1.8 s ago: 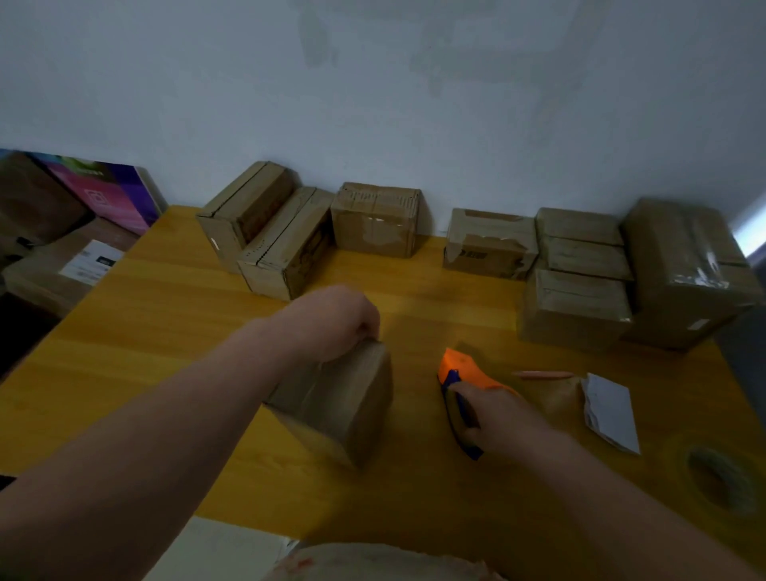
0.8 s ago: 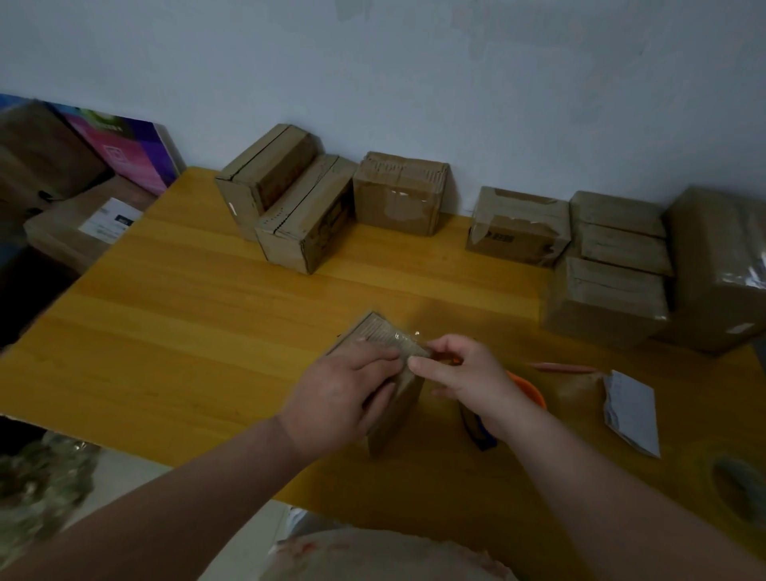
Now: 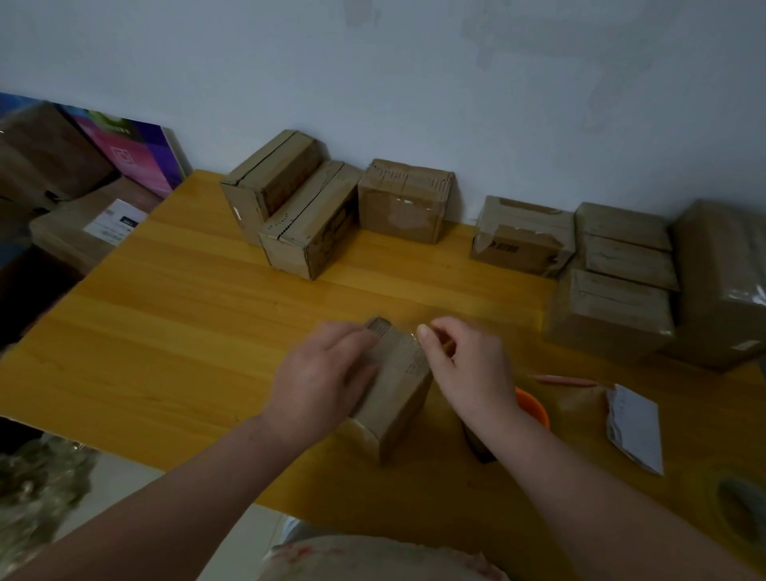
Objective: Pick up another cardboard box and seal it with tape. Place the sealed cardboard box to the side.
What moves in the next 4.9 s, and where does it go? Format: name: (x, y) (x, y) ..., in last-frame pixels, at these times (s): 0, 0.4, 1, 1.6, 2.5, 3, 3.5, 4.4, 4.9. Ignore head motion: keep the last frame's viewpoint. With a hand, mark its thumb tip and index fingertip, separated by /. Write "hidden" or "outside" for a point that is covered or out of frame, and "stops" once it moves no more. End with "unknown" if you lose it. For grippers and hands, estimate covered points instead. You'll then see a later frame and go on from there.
plain small cardboard box: (385, 389) (382, 391) (387, 392) (399, 389) (399, 394) (402, 394) (410, 385) (432, 236) (506, 263)
orange and blue tape dispenser: (503, 419) (503, 419) (503, 419) (503, 419) (503, 419) (494, 406) (488, 399) (495, 414) (495, 414)
left hand: (373, 364)/(372, 339) (376, 358)/(365, 307) (381, 359)/(391, 313) (380, 369)/(387, 352) (391, 368)/(389, 360) (403, 373)/(392, 360) (430, 417)/(394, 351) (399, 270)/(416, 183) (393, 217)/(408, 179)
right hand: (420, 326)/(426, 339) (405, 336)/(393, 314) (414, 331)/(400, 312) (418, 354)/(430, 323) (414, 425)/(395, 312) (441, 441)/(416, 342) (461, 435)/(452, 396) (444, 288)/(457, 180) (504, 271)/(478, 212)

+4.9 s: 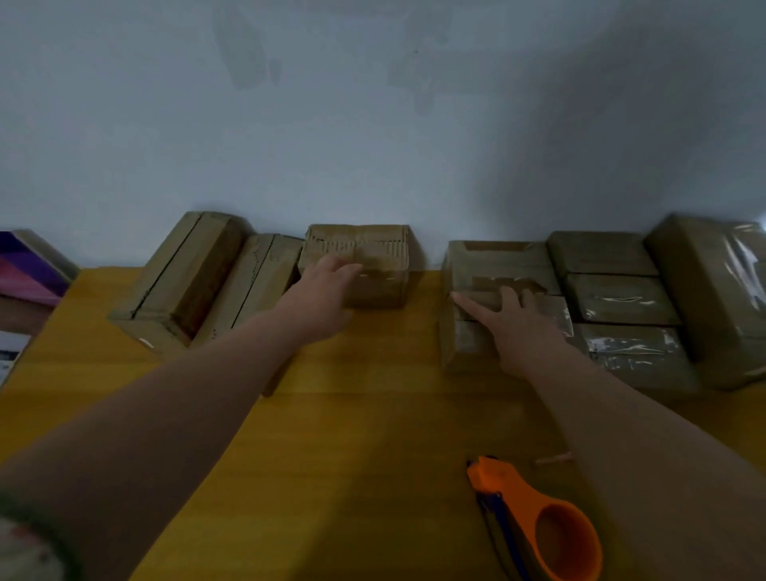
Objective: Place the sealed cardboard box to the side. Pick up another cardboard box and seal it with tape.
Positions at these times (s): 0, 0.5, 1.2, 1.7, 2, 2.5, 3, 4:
plain small cardboard box: (497, 332) (505, 326) (513, 331) stops
small cardboard box with red-lettered label: (358, 264) (359, 263) (374, 330) (409, 510) (431, 568) outside outside outside
orange and blue tape dispenser: (528, 519) (528, 519) (528, 519) (513, 500) (524, 482) (538, 477) (467, 503) (477, 517)
left hand: (353, 309)/(361, 256) (348, 296)/(355, 250) (369, 348)/(362, 305) (402, 547)/(392, 489) outside/(419, 544) outside/(410, 490) outside/(421, 498) (395, 526)/(405, 561)
right hand: (497, 344)/(454, 282) (484, 342)/(464, 273) (476, 393)/(472, 335) (502, 565)/(533, 545) (531, 541)/(541, 532) outside/(609, 497) outside/(519, 518) outside/(532, 551)

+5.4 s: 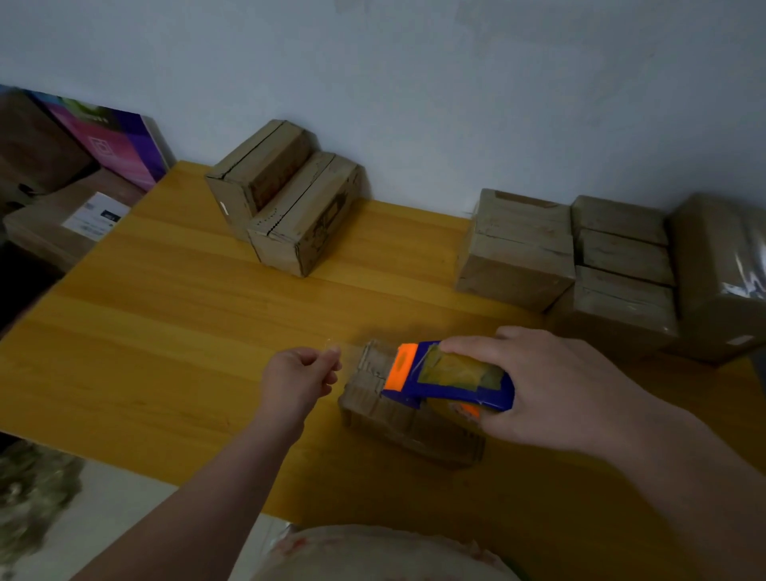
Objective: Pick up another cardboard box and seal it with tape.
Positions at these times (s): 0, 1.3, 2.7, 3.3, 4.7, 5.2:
small cardboard box with red-lettered label: (407, 417) (420, 421) (423, 405) (376, 374) (393, 372) (386, 372)
orange and blue tape dispenser: (445, 376) (444, 373) (511, 414) (477, 404) (500, 429) (493, 419)
left hand: (333, 345)/(337, 368) (399, 409)/(375, 323) (440, 444)/(429, 342) (414, 433)/(407, 334) (439, 447)/(440, 354) (434, 423)/(441, 355)
right hand: (458, 415)/(435, 328) (451, 410)/(434, 334) (531, 460)/(513, 387) (497, 454)/(482, 380) (506, 468)/(486, 389) (487, 415)/(457, 369)

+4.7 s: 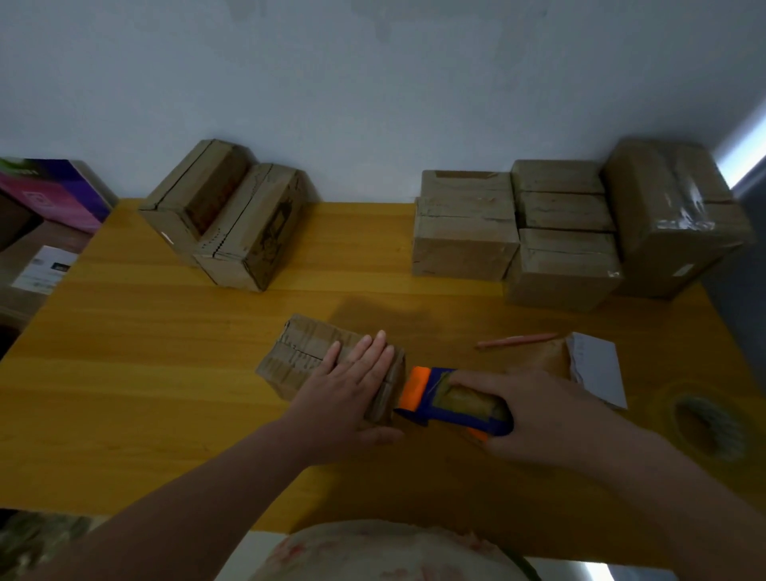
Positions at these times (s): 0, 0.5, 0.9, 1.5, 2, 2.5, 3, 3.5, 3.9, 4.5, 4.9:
small cardboard box with red-lettered label: (329, 368) (321, 369) (335, 349) (359, 338) (348, 329) stops
orange and blue tape dispenser: (456, 401) (448, 394) (463, 411) (489, 354) (463, 348) (432, 367) (464, 397) (446, 402) (436, 401) stops
left hand: (403, 431)/(392, 341) (397, 409)/(394, 341) (386, 398)/(403, 344) (374, 388)/(411, 340) (372, 315)/(385, 344) (356, 337)/(355, 345) (301, 334)/(294, 357) (303, 341)/(297, 363) (310, 348)/(309, 370) (322, 356)/(317, 334) (361, 396)/(338, 331)
right hand: (468, 438)/(437, 365) (441, 391)/(412, 352) (460, 411)/(447, 363) (497, 402)/(499, 319) (483, 423)/(479, 315) (452, 432)/(442, 330) (488, 451)/(457, 360) (473, 453)/(440, 369) (458, 447)/(433, 367) (457, 451)/(431, 370) (451, 452)/(431, 372)

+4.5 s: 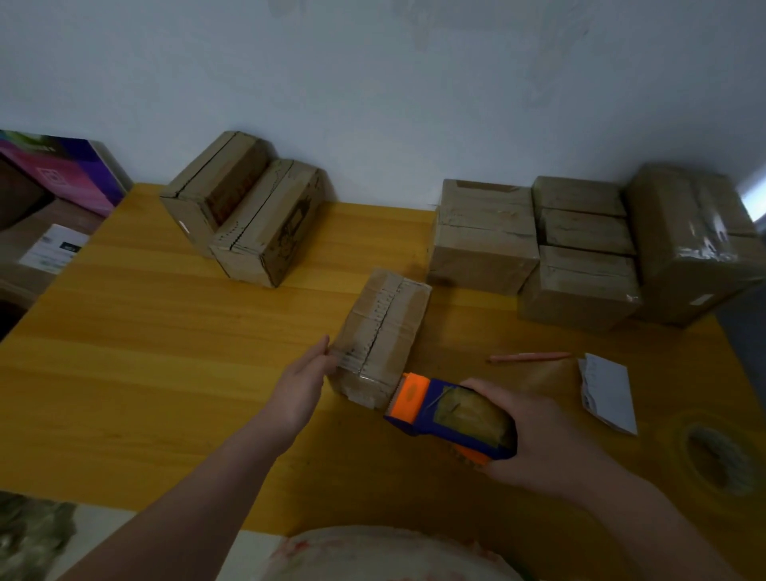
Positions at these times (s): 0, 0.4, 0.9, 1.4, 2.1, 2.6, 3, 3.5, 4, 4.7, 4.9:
small cardboard box with red-lettered label: (378, 338) (381, 340) (382, 342) (390, 342) (381, 340) (382, 344) (383, 339) (340, 417) (365, 418) (359, 387) (360, 384)
orange and blue tape dispenser: (454, 417) (454, 422) (459, 424) (511, 434) (458, 421) (471, 455) (480, 372) (471, 407) (479, 419) stops
left hand: (337, 359)/(331, 335) (376, 402)/(357, 335) (394, 430)/(398, 357) (387, 422)/(396, 353) (365, 405)/(396, 350) (365, 385)/(398, 343) (353, 383)/(376, 363) (374, 328)/(388, 337) (383, 353)/(393, 335) (383, 392)/(394, 361) (378, 386)/(388, 364)
right hand: (471, 466)/(449, 382) (465, 466)/(451, 384) (468, 466)/(451, 387) (508, 484)/(488, 385) (463, 433)/(441, 383) (462, 439)/(452, 393) (482, 375)/(486, 326) (449, 402)/(458, 358) (406, 360)/(402, 339) (402, 347)/(412, 368) (409, 336)/(427, 369)

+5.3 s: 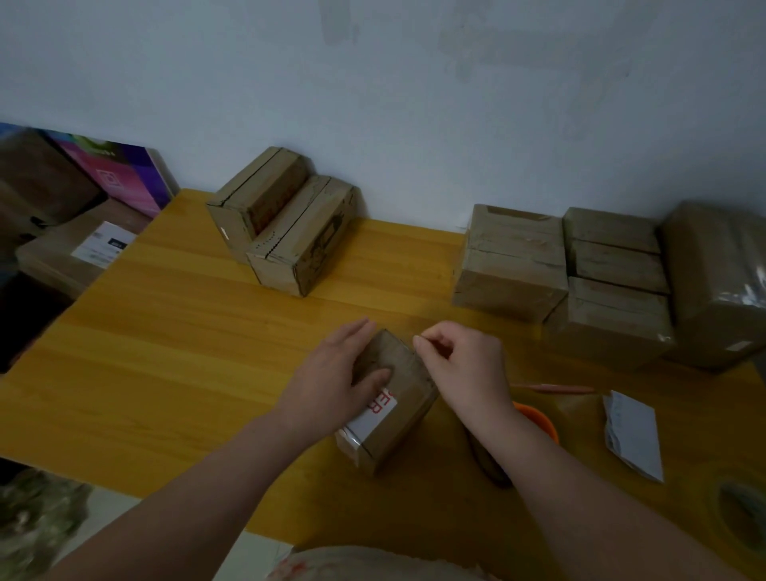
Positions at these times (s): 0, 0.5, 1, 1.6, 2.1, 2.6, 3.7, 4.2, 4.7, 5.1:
small cardboard box with red-lettered label: (387, 401) (390, 403) (398, 402) (395, 404) (397, 407) (397, 401) (370, 348) (407, 354) (424, 362) (420, 368)
orange and blue tape dispenser: (510, 438) (510, 438) (510, 438) (510, 438) (510, 438) (519, 442) (516, 372) (515, 393) (550, 380) (539, 412)
left hand: (389, 368)/(373, 310) (395, 375)/(404, 326) (396, 385)/(394, 358) (390, 391)/(385, 376) (401, 393)/(388, 373) (435, 391)/(390, 323) (399, 394)/(400, 328) (394, 400)/(425, 349) (408, 397)/(434, 353) (430, 345)/(431, 355)
right hand: (412, 337)/(414, 344) (423, 334)/(422, 348) (427, 352)/(409, 334) (409, 439)/(398, 323) (423, 438)/(397, 342) (460, 399)/(465, 383) (478, 385)/(521, 344) (491, 416)/(515, 381) (528, 420)/(552, 346) (494, 430)/(512, 335)

